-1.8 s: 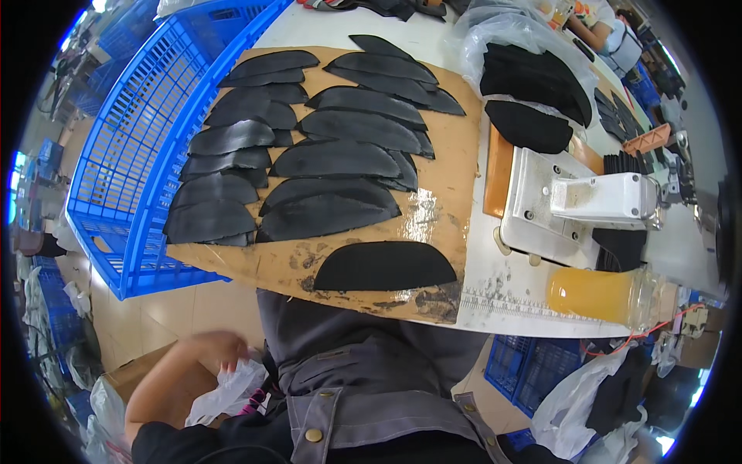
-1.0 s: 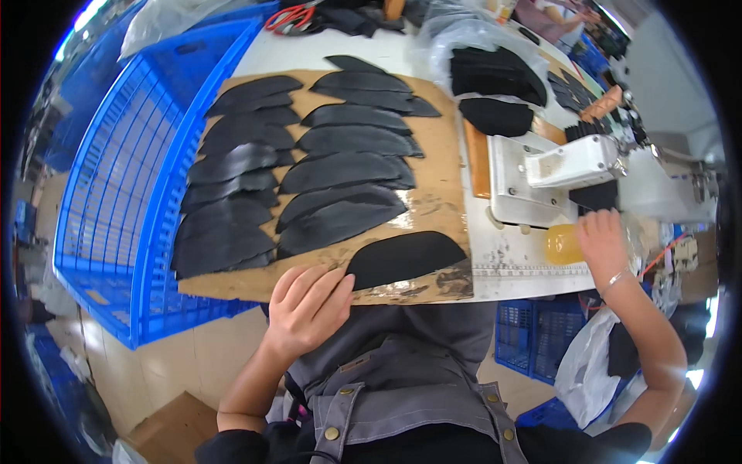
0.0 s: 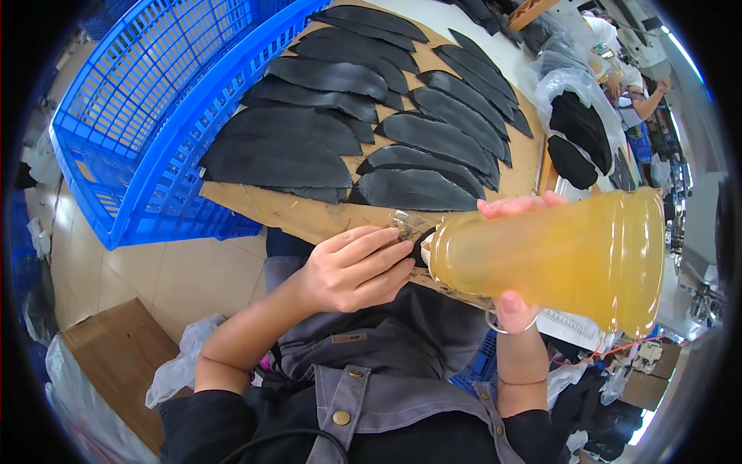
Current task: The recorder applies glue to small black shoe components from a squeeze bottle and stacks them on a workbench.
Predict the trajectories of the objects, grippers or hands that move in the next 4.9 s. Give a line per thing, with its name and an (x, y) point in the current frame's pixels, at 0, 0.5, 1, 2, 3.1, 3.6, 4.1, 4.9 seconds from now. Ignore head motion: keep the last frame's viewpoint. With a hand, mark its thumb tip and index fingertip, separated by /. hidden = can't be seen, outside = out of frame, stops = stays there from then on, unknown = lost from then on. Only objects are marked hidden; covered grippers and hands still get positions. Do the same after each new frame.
clear bottle of yellow glue: (547, 255) (553, 285) (550, 273) (569, 267) (568, 292) (548, 300) (525, 293) (521, 287)
black curved shoe piece: (422, 246) (422, 246) (422, 246) (422, 246) (422, 246) (422, 246) (457, 259) (457, 196)
left hand: (397, 268)/(406, 261) (393, 274)/(405, 264) (399, 276)/(407, 263) (393, 271)/(401, 268) (389, 276)/(404, 261) (471, 292)/(504, 253) (476, 271)/(489, 248) (469, 220)/(472, 216)
right hand: (496, 310)/(546, 185) (447, 302)/(505, 204) (456, 293)/(516, 194) (485, 270)/(544, 198) (527, 292)/(563, 258) (592, 316)/(585, 273) (575, 305)/(563, 264) (573, 303)/(550, 261)

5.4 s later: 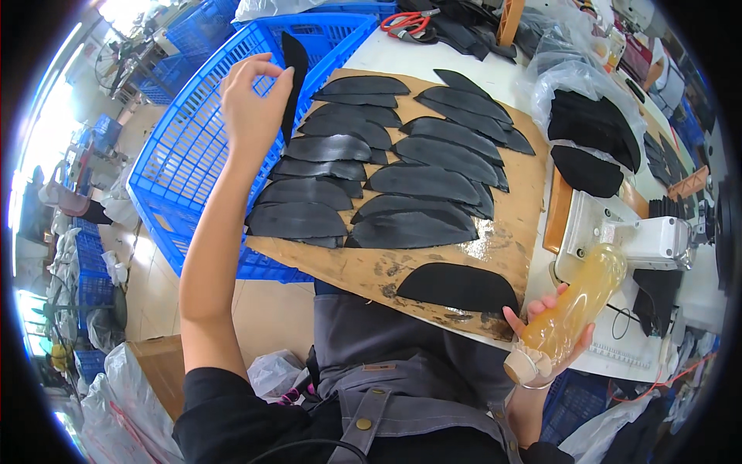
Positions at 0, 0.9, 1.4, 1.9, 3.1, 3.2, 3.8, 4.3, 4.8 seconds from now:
clear bottle of yellow glue: (570, 313) (570, 314) (558, 302) (506, 303) (625, 324) (631, 341) (586, 326) (566, 324) (568, 320)
black curved shoe piece: (293, 81) (358, 103) (354, 112) stops
black curved shoe piece: (458, 287) (458, 287) (458, 287) (458, 287) (458, 287) (458, 287) (458, 287) (481, 282) (300, 112)
left hand: (286, 72)/(276, 73) (354, 102)/(337, 97) (381, 304)/(397, 294) (383, 305)/(401, 294) (387, 302)/(395, 294) (405, 302)/(401, 296) (467, 303)/(483, 276) (470, 290)/(471, 286) (280, 123)/(276, 123)
right hand: (593, 328)/(566, 284) (592, 328)/(565, 284) (510, 335)/(563, 241) (421, 309)/(474, 229) (576, 313)/(615, 282) (626, 350)/(648, 301) (609, 343)/(594, 295) (589, 339)/(565, 287) (590, 336)/(569, 289)

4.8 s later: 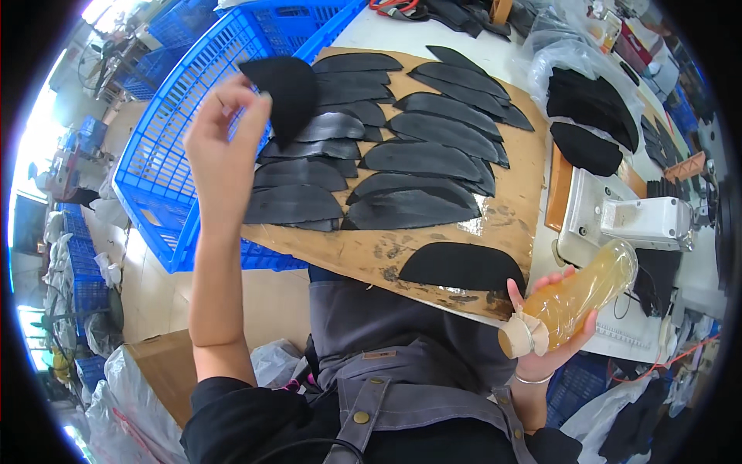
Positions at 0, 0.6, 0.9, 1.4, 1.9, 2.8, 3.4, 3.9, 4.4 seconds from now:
clear bottle of yellow glue: (573, 299) (574, 299) (574, 302) (555, 272) (526, 234) (550, 289) (638, 322) (601, 304) (570, 284)
black curved shoe piece: (284, 93) (348, 82) (358, 85) (336, 95) stops
black curved shoe piece: (461, 267) (461, 267) (461, 267) (461, 267) (461, 267) (461, 267) (461, 267) (494, 269) (485, 222)
left hand: (262, 101)/(258, 101) (341, 85)/(333, 77) (360, 87)/(343, 52) (388, 290)/(399, 277) (396, 291)/(398, 285) (392, 283)/(402, 276) (400, 285)/(401, 281) (481, 292)/(488, 270) (463, 247)/(458, 238)
right hand: (595, 315)/(573, 267) (597, 314)/(574, 270) (597, 317)/(574, 269) (487, 300)/(547, 199) (431, 264)/(450, 213) (438, 295)/(498, 217) (624, 317)/(644, 280) (625, 316)/(611, 276) (591, 299)/(566, 253)

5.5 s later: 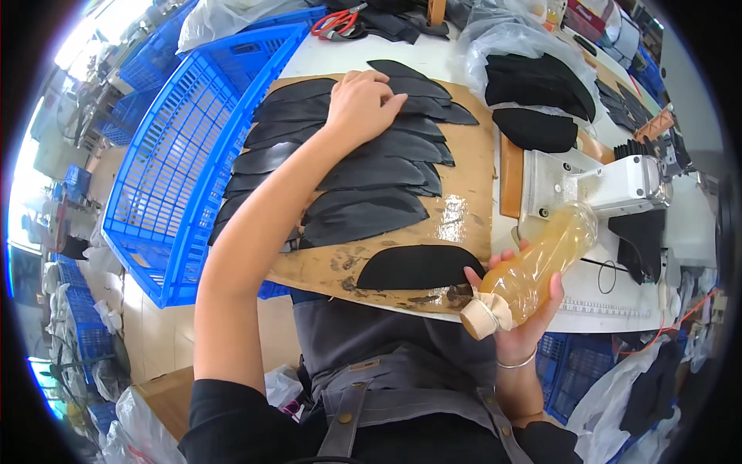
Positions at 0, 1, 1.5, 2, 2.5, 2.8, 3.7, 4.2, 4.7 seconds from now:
clear bottle of yellow glue: (533, 269) (458, 262) (553, 232) (382, 272) (608, 286) (584, 283) (558, 288) (538, 268) (538, 265)
black curved shoe piece: (421, 268) (421, 268) (421, 268) (421, 268) (421, 268) (421, 268) (448, 264) (413, 212) (280, 123)
left hand: (399, 102)/(387, 101) (354, 299)/(362, 289) (353, 294)/(363, 287) (347, 298)/(353, 289) (368, 292)/(364, 286) (432, 289)/(440, 248) (439, 276)/(437, 252) (395, 229)/(382, 225) (275, 110)/(266, 111)
right hand: (562, 274)/(526, 242) (365, 304)/(386, 223) (476, 264)/(505, 217) (349, 309)/(384, 228) (570, 281)/(599, 241) (602, 306)/(588, 251) (574, 312)/(551, 252) (556, 288)/(524, 236) (558, 281)/(526, 235)

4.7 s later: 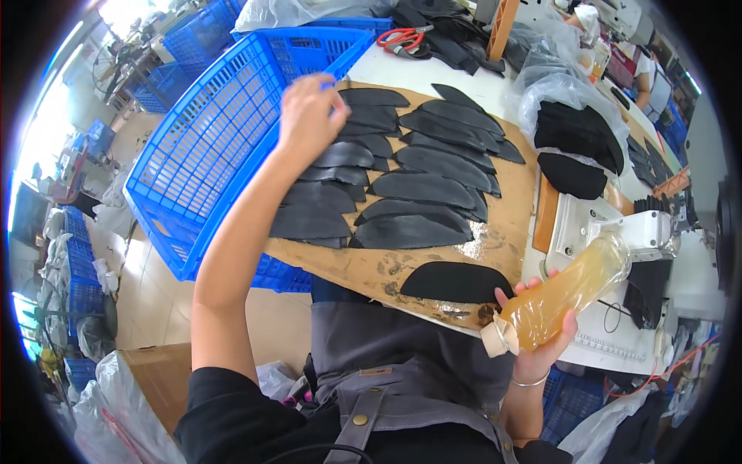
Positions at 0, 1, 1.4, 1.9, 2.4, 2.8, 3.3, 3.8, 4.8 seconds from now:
clear bottle of yellow glue: (560, 295) (501, 269) (567, 263) (522, 267) (617, 306) (593, 310) (581, 313) (563, 309) (562, 306)
black curved shoe piece: (457, 282) (457, 282) (457, 282) (457, 282) (457, 282) (483, 288) (484, 283) (494, 284) (318, 188)
left hand: (343, 110)/(334, 108) (384, 304)/(396, 294) (386, 305)/(399, 292) (386, 305)/(397, 290) (393, 306)/(399, 291) (472, 310)/(491, 264) (474, 298)/(487, 264) (480, 290)/(478, 282) (316, 207)/(305, 207)
right hand: (575, 310)/(553, 268) (406, 303)/(429, 235) (494, 282)/(520, 241) (441, 298)/(471, 244) (566, 300)/(599, 270) (609, 331)/(597, 283) (598, 331)/(581, 281) (583, 325)/(557, 276) (582, 322)/(558, 274)

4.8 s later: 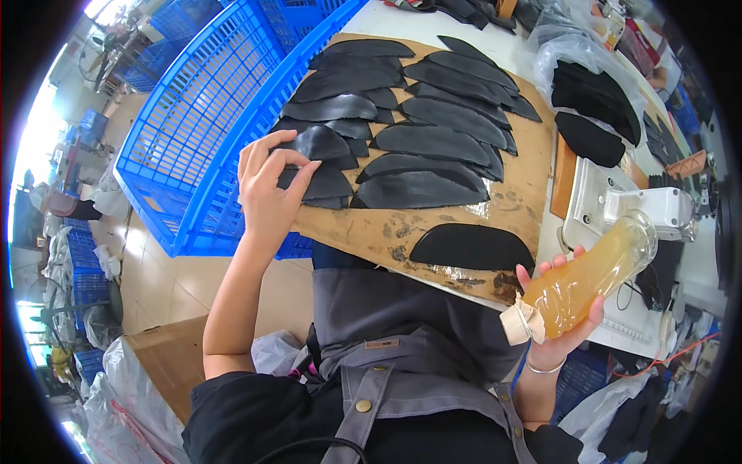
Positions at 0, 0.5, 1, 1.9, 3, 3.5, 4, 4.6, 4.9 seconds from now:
clear bottle of yellow glue: (582, 280) (583, 259) (531, 260) (449, 245) (610, 285) (582, 266) (582, 267) (603, 276) (579, 246)
black curved shoe piece: (472, 248) (472, 248) hidden hidden (503, 252) (466, 196) (467, 80) (458, 99) (458, 99)
left hand: (314, 166)/(301, 166) (377, 259)/(390, 249) (390, 272)/(410, 260) (377, 268)/(388, 255) (494, 266)/(513, 238) (464, 195)/(460, 186) (463, 86)/(457, 79) (447, 177)/(440, 168) (391, 268)/(407, 257)
right hand: (602, 298)/(578, 244) (570, 290)/(576, 209) (428, 268)/(457, 197) (416, 288)/(482, 198) (614, 307)/(605, 254) (593, 290)/(567, 236) (593, 290)/(568, 238) (595, 304)/(592, 236) (486, 290)/(536, 197)

